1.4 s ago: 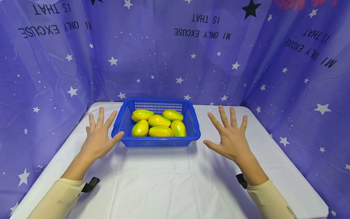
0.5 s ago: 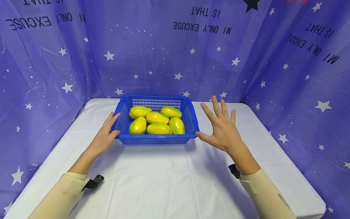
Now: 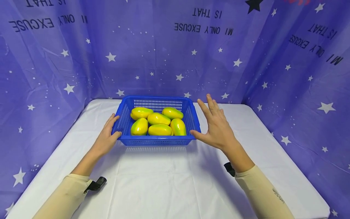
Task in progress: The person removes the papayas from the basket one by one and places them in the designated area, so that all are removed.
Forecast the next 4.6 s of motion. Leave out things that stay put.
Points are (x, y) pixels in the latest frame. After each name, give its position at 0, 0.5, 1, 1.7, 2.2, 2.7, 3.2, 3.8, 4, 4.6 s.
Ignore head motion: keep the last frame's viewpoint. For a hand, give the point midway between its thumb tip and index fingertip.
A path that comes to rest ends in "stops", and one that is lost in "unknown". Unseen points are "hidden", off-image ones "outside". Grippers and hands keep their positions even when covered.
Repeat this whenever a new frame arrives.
right hand: (194, 117) (188, 114) (180, 113) (172, 113) (167, 116) (158, 122) (155, 125) (153, 129) (153, 131) (154, 133)

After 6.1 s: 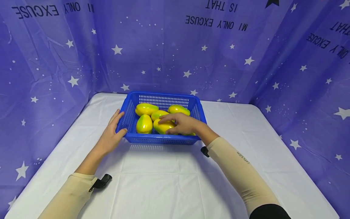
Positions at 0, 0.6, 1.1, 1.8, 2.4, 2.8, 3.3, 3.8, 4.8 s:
yellow-green papaya: (164, 127) (167, 124) (171, 119) (180, 110) (192, 107) (201, 105) (211, 105) (218, 107) (222, 119)
right hand: (161, 129) (162, 124) (167, 119) (177, 110) (190, 105) (198, 102) (208, 102) (215, 104) (220, 115)

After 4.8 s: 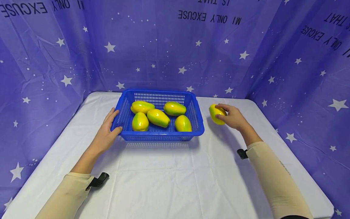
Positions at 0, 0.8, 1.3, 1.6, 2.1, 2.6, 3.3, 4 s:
right hand: (216, 111) (216, 116) (216, 117) (216, 117) (218, 115) (219, 107) (210, 98) (195, 100)

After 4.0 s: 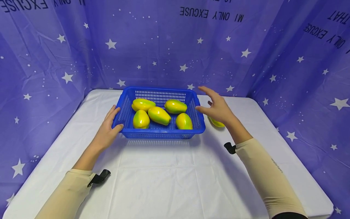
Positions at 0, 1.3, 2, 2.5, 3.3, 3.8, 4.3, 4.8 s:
right hand: (196, 97) (176, 110) (173, 117) (173, 121) (173, 125) (176, 124) (176, 124) (174, 122)

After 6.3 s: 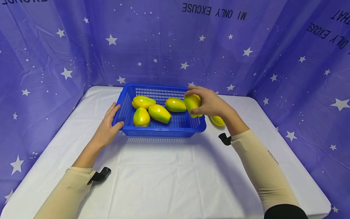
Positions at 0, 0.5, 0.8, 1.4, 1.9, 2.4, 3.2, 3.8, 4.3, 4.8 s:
yellow-green papaya: (193, 105) (205, 102) (214, 103) (233, 109) (239, 116) (240, 124) stops
right hand: (187, 105) (199, 102) (208, 102) (227, 106) (234, 113) (235, 121) (234, 122) (234, 120) (231, 111) (221, 102)

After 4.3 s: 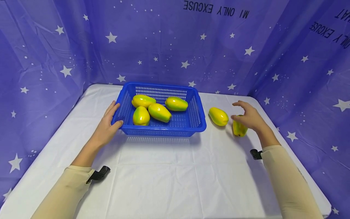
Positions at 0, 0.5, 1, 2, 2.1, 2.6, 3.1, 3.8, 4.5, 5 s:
right hand: (232, 111) (222, 101) (207, 96) (176, 98) (174, 99) (161, 104) (151, 108) (138, 113) (132, 115) (130, 118)

